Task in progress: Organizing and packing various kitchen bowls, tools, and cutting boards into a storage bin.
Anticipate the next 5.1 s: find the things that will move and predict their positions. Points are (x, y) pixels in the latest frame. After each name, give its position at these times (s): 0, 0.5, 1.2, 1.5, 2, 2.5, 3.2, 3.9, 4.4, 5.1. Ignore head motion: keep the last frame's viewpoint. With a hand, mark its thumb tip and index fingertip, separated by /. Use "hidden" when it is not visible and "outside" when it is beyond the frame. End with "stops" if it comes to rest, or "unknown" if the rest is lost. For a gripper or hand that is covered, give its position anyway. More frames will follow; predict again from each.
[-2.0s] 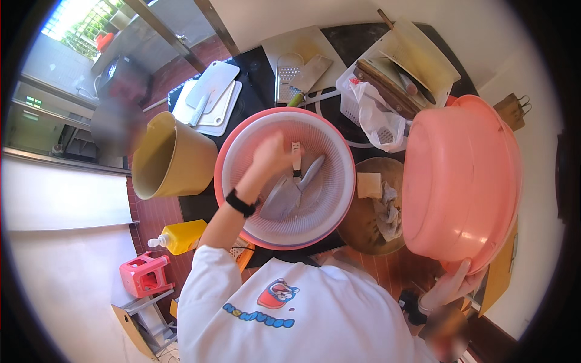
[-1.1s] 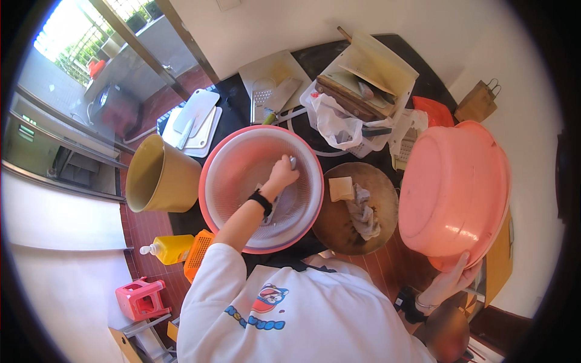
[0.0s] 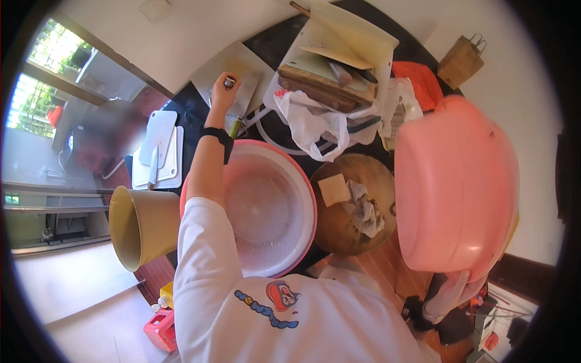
pink basin with nested pink colander: (454, 186) (508, 178) (328, 195) (288, 259) (246, 237) (253, 220) (242, 222) (254, 267) stops
all-steel cleaver: (229, 84) (253, 98) (245, 108) (241, 113) stops
orange rectangular basket: (217, 294) (217, 294) (217, 294) (217, 294) (217, 294) (217, 294) (217, 294) (237, 292) (211, 317) (239, 210)
white plastic grater-peeler: hidden hidden hidden hidden (233, 295) (233, 295) (233, 295) (233, 295) (208, 326) (247, 212)
left hand: (236, 82)/(232, 79) (240, 125)/(247, 119) (190, 95)/(198, 87) (156, 160)/(171, 152) (180, 216)/(180, 209) (194, 213)/(187, 206) (203, 212)/(188, 209) (223, 320)/(231, 329) (213, 343)/(200, 344) (226, 230)/(215, 229)
right hand: (467, 272)/(485, 256) (516, 284)/(531, 269) (365, 291)/(367, 284) (312, 290)/(307, 288) (285, 261)/(282, 261) (290, 248)/(279, 232) (289, 223)/(279, 195) (308, 213)/(309, 188) (307, 214)/(306, 194) (335, 213)/(336, 195)

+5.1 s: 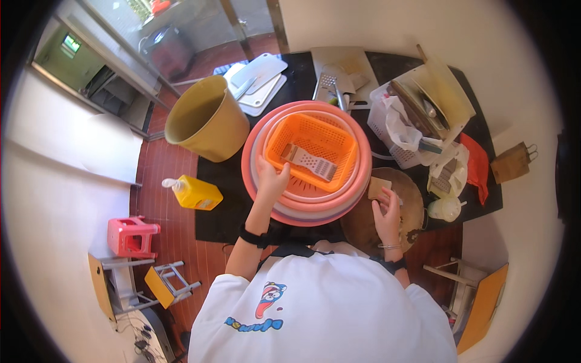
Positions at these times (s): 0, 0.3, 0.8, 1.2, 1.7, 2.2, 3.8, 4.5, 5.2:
large pink basin with white colander: (304, 219) (304, 219) (304, 219) (304, 219) (293, 218) (279, 214) (290, 239) (264, 224) (307, 121)
orange rectangular basket: (310, 152) (285, 163) stops
white plastic grater-peeler: (310, 162) (318, 165) (347, 157) (389, 193) (349, 157) (334, 159) (309, 169) stops
left hand: (286, 162)/(275, 157) (305, 159)/(303, 146) (330, 181)/(321, 167) (322, 188)/(314, 169) (266, 183)/(239, 180) (266, 173)/(233, 176) (240, 191)/(246, 200) (229, 189)/(232, 193) (230, 194)/(228, 195)
right hand: (375, 203)/(383, 190) (386, 217)/(392, 208) (384, 220)/(389, 209) (387, 192)/(388, 179) (357, 168)/(366, 154) (353, 168)/(355, 165) (348, 188)/(358, 192) (381, 216)/(384, 208) (385, 207)/(388, 196)

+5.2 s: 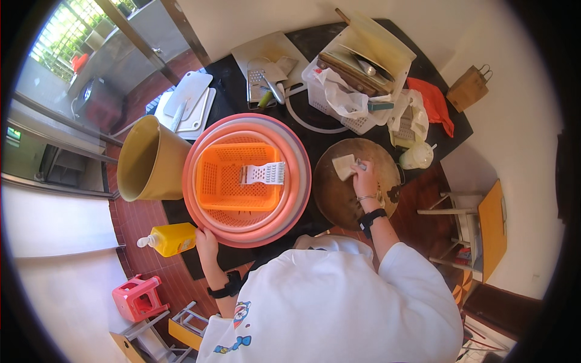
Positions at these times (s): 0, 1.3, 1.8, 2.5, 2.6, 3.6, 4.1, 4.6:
all-steel cleaver: (273, 88) (273, 88) (278, 93) (283, 70) (305, 67) (397, 67) (389, 76) (377, 67)
beige square sponge: (344, 166) (324, 128) stops
left hand: (204, 228)/(202, 228) (212, 290)/(208, 282) (195, 263)/(199, 259) (195, 259)/(200, 252) (195, 259)/(200, 251) (220, 258)/(221, 251) (222, 252)/(222, 245) (224, 251)/(224, 245)
right hand: (355, 177)/(354, 165) (284, 111)/(282, 105) (284, 107)/(286, 94) (299, 94)/(305, 91) (319, 93)/(325, 89) (410, 82)/(411, 84) (409, 91)/(409, 90) (393, 82)/(397, 83)

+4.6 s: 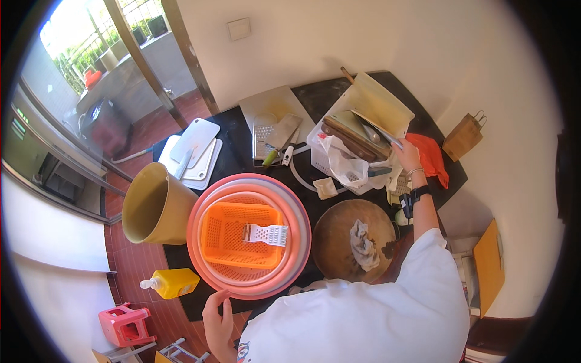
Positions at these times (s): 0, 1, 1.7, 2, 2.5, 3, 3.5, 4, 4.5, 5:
all-steel cleaver: (378, 129) (377, 129) (367, 122) (367, 122) (367, 122) hidden hidden hidden hidden hidden
green-handled cleaver: (281, 137) (281, 137) (281, 137) (281, 137) (281, 137) (288, 139) (291, 140) (289, 153) (374, 159) (406, 165)
left hand: (226, 301)/(227, 296) (232, 303)/(232, 298) (235, 300)/(233, 294) (220, 307)/(220, 302) (220, 324)/(218, 320) (219, 317)/(219, 313) (220, 314)/(219, 310) (220, 310)/(219, 306) (215, 307)/(214, 300) (221, 303)/(220, 297)
right hand: (393, 144)/(396, 143) (394, 151)/(394, 140) (371, 132)/(369, 127) (276, 157)/(282, 147) (272, 167)/(274, 151) (285, 163)/(302, 149) (292, 162)/(302, 163) (287, 155)/(289, 158) (377, 169)/(370, 171) (417, 177)/(415, 179)

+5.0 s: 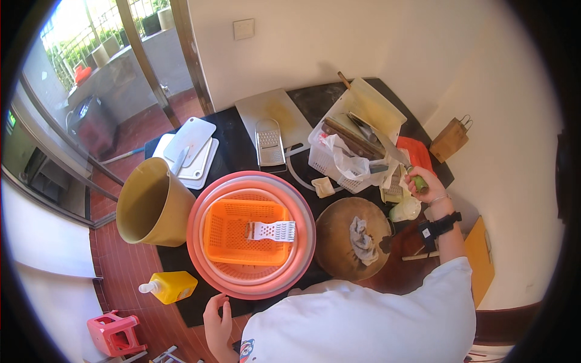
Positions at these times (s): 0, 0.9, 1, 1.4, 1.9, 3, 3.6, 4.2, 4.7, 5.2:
green-handled cleaver: (402, 162) (377, 130) (373, 126) (367, 126) (371, 123) stops
flat metal grater: (270, 144) (270, 144) (270, 144) (270, 144) (270, 144) (311, 121) (386, 120) (378, 116) stops
left hand: (226, 305)/(224, 299) (259, 311)/(256, 305) (261, 313)/(258, 308) (265, 313)/(261, 307) (249, 308)/(246, 302) (240, 306)/(236, 300) (255, 307)/(252, 301) (238, 323)/(233, 316) outside outside
right hand: (412, 172)/(411, 174) (383, 128)/(383, 132) (381, 125)/(381, 130) (382, 126)/(381, 132) (300, 158)/(296, 160) (334, 125)/(328, 134) (397, 125)/(390, 126) (386, 131)/(388, 126) (462, 159)/(451, 149) (480, 113)/(467, 98)

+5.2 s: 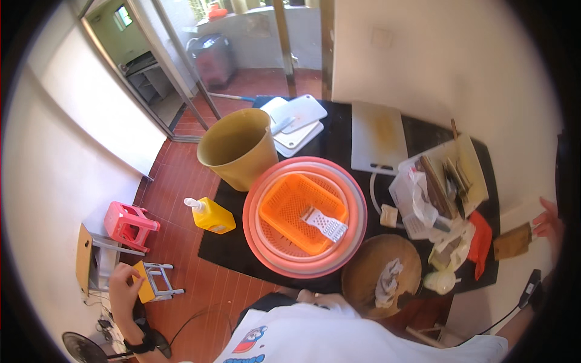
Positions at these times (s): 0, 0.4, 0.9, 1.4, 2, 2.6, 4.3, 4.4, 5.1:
knife with pale wooden handle: (282, 124) (282, 124) (282, 124) (282, 124) (282, 124) (287, 139) (277, 144) (279, 143) (279, 134)
stack of white cutting boards: (294, 123) (294, 123) (294, 123) (294, 123) (294, 123) (294, 123) (295, 143) (296, 143) (309, 100)
left hand: (141, 282)/(135, 279) (169, 320)/(164, 320) (128, 281)/(125, 281) (123, 222)/(122, 223) (157, 137)/(160, 135) (217, 98)/(221, 98) (309, 134)/(318, 128) (309, 134)/(318, 128) (302, 97)/(306, 99)
right hand: (546, 223)/(543, 202) (440, 244)/(428, 204) (183, 256)/(191, 244) (161, 220)/(165, 222) (236, 153)/(249, 151) (272, 153)/(275, 159) (257, 149)/(260, 155) (258, 147)/(261, 154) (260, 141)/(264, 148)

